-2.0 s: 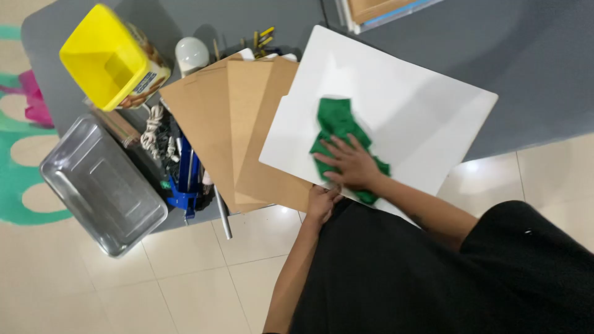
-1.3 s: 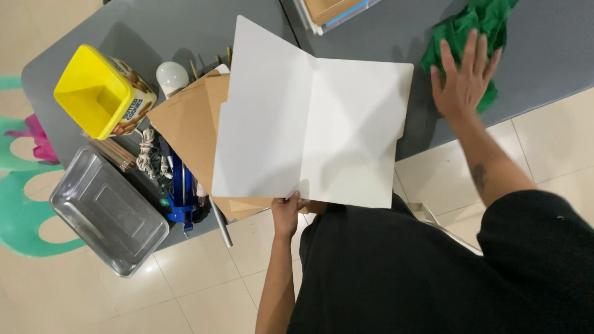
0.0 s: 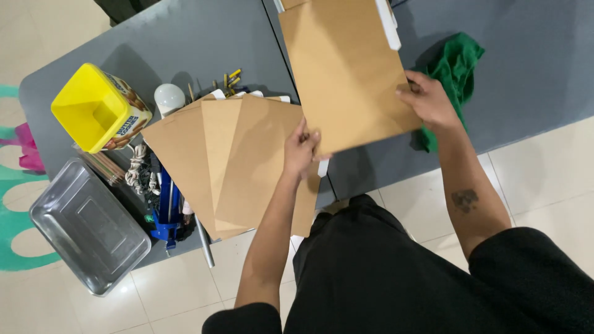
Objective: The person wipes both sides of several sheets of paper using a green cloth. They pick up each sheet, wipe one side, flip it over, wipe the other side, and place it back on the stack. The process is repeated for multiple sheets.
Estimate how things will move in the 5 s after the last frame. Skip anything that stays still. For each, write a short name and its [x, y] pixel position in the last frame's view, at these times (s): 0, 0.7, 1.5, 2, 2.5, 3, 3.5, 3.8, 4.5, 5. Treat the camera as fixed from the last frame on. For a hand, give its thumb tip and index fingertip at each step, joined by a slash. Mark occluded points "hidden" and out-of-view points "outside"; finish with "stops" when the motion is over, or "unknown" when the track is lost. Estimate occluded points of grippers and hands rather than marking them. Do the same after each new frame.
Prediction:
green cloth: [453, 76] [453, 76] [453, 76] [453, 76] [453, 76] [434, 77] [382, 137] [321, 153] [311, 144] [353, 112]
brown paper folder with white inside: [347, 70] outside [305, 44] stops
brown paper folder with white inside: [271, 169] [271, 169] [271, 169] [265, 159] [283, 148] [326, 134] [341, 128] [345, 124] [351, 123] [345, 122]
left hand: [318, 134]/[308, 114] [309, 62]/[295, 39] [260, 129]/[231, 115] [240, 208]/[206, 204] [238, 197]/[203, 203] [285, 176]/[281, 173] [302, 176]/[290, 163] [303, 175]/[294, 164] stops
right hand: [397, 92]/[398, 74] [382, 27]/[385, 20] [334, 121]/[345, 102] [312, 137]/[328, 110] [341, 116]/[339, 112] [405, 98]/[424, 69] [369, 120]/[374, 111] [298, 163]/[289, 145] [290, 154]/[283, 132] [326, 113]/[342, 88]

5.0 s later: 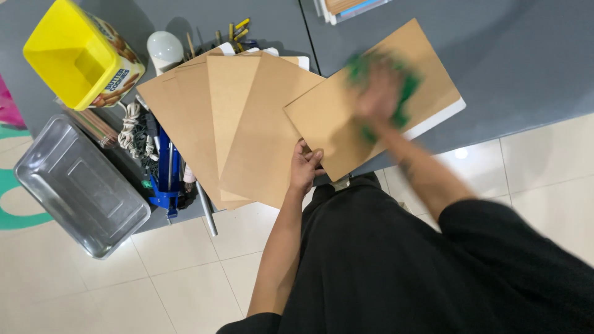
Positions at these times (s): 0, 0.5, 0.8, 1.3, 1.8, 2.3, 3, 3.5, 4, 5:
green cloth: [382, 88] [457, 92] [380, 122] [458, 93] [496, 77] [522, 86] [450, 61] [342, 94] [356, 104] [507, 92]
brown paper folder with white inside: [373, 100] [370, 102] [373, 101] [372, 96] [394, 102] [364, 100] [373, 100] [372, 99] [371, 99] [396, 101]
left hand: [321, 153]/[312, 141] [321, 153]/[312, 141] [320, 153]/[311, 141] [322, 150]/[314, 135] [292, 132]/[295, 119] [302, 138]/[293, 122] [312, 144]/[304, 130] [309, 146]/[301, 132] [306, 144]/[298, 131] [318, 161]/[314, 152]
right hand: [352, 87]/[374, 59] [430, 79]/[446, 53] [348, 124]/[369, 96] [441, 73]/[463, 55] [526, 45]/[514, 39] [568, 54]/[552, 58] [413, 48]/[425, 25] [321, 106]/[324, 77] [327, 111]/[347, 80] [434, 67]/[460, 41]

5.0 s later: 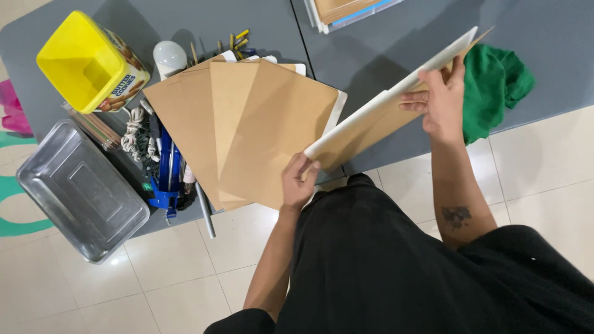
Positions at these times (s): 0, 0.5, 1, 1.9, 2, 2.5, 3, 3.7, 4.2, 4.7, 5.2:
green cloth: [492, 85] [492, 85] [492, 85] [364, 83] [386, 66] [299, 96] [289, 143] [306, 136] [310, 50] [238, 75] [234, 114]
brown paper folder with white inside: [392, 104] [372, 96] [336, 101] [331, 97] [330, 95] [321, 93] [318, 96] [356, 108] [349, 110] [343, 111] [343, 112]
left hand: [317, 163]/[314, 154] [309, 146]/[309, 148] [281, 139]/[287, 141] [294, 152]/[295, 155] [294, 152]/[296, 152] [291, 154]/[292, 155] [286, 154]/[288, 152] [323, 165]/[323, 169] [319, 170]/[322, 175] [317, 171]/[322, 177] [315, 172]/[319, 171]
right hand: [427, 71]/[450, 49] [459, 110]/[455, 86] [450, 94]/[488, 68] [368, 86]/[375, 64] [387, 68]/[399, 49] [314, 106]/[315, 85] [295, 159]/[295, 136] [315, 150]/[310, 130] [341, 55]/[349, 33] [279, 92]/[273, 75] [261, 129]/[257, 114]

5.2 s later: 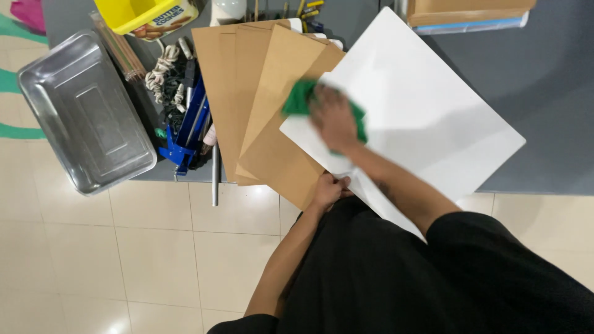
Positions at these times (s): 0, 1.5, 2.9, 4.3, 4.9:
green cloth: [323, 109] [517, 129] [358, 177] [536, 142] [366, 167]
brown paper folder with white inside: [401, 130] [394, 142] [411, 155] [472, 157] [435, 143]
left hand: [349, 178]/[352, 178] [338, 186]/[339, 190] [339, 194]/[338, 184] [420, 221]/[443, 218] [352, 200]/[362, 194]
right hand: [312, 120]/[312, 102] [521, 121]/[540, 111] [346, 193]/[343, 171] [577, 125]/[560, 130] [359, 172]/[363, 154]

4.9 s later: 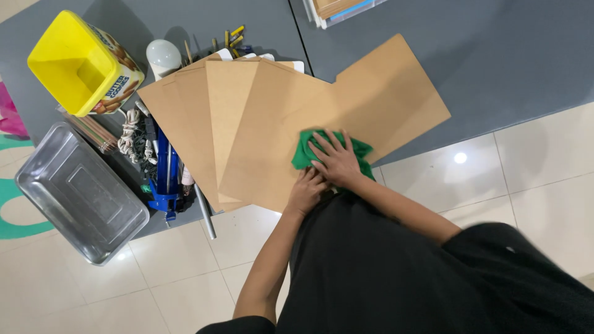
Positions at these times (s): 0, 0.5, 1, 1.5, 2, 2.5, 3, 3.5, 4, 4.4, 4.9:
green cloth: [331, 154] [415, 65] [380, 110] [455, 95] [449, 85] [449, 85] [449, 85] [449, 85] [449, 85] [449, 85] [465, 77]
brown paper folder with white inside: [371, 109] [369, 115] [367, 110] [366, 58] [338, 1] outside outside outside stops
brown paper folder with white inside: [267, 135] [267, 135] [267, 135] [267, 135] [267, 135] [267, 135] [267, 135] [252, 126] [237, 126] [238, 94] [349, 86]
left hand: [325, 189]/[333, 181] [324, 187]/[335, 179] [319, 184]/[334, 173] [271, 145]/[279, 130] [305, 85]/[307, 79] [309, 11]/[311, 8] [297, 2]/outside [230, 155]/[201, 146] [224, 183]/[195, 198] [235, 160]/[238, 159] [316, 143]/[302, 129]
right hand: [317, 161]/[315, 143] [396, 55]/[409, 31] [364, 110]/[373, 86] [439, 89]/[456, 69] [391, 70]/[391, 60] outside outside [294, 95]/[307, 70] [287, 73]/[299, 70] [335, 63]/[336, 63] [459, 83]/[466, 66]

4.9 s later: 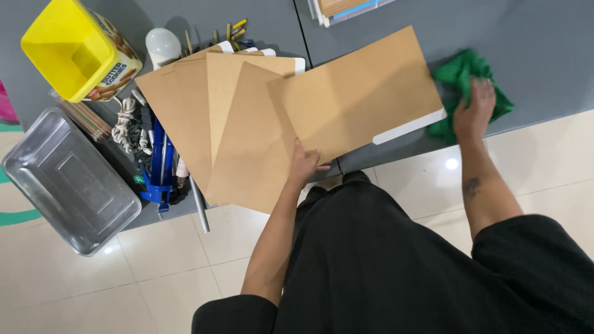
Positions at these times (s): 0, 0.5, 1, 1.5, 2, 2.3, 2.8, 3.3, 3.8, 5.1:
green cloth: [467, 91] [306, 125] [407, 43] [414, 83] [329, 118] [435, 66] [517, 52] [430, 100] [398, 81] [320, 137]
brown paper folder with white inside: [355, 96] [369, 89] [370, 94] [366, 92] [370, 95] [369, 92] [415, 117] [352, 105] [361, 102] [357, 105]
left hand: [319, 150]/[305, 136] [324, 148]/[327, 138] [324, 149]/[325, 143] [318, 147]/[320, 139] [317, 146]/[316, 141] [323, 150]/[324, 138] [284, 109]/[300, 102] [302, 122]/[298, 113] [298, 122]/[299, 120] [291, 122]/[294, 117]
right hand: [460, 96]/[467, 80] [305, 143]/[305, 120] [387, 59]/[404, 36] [401, 97]/[420, 74] [320, 136]/[325, 110] [420, 72]/[438, 55] [553, 41]/[538, 24] [439, 92]/[452, 88] [384, 81]/[402, 56] [311, 149]/[315, 121]

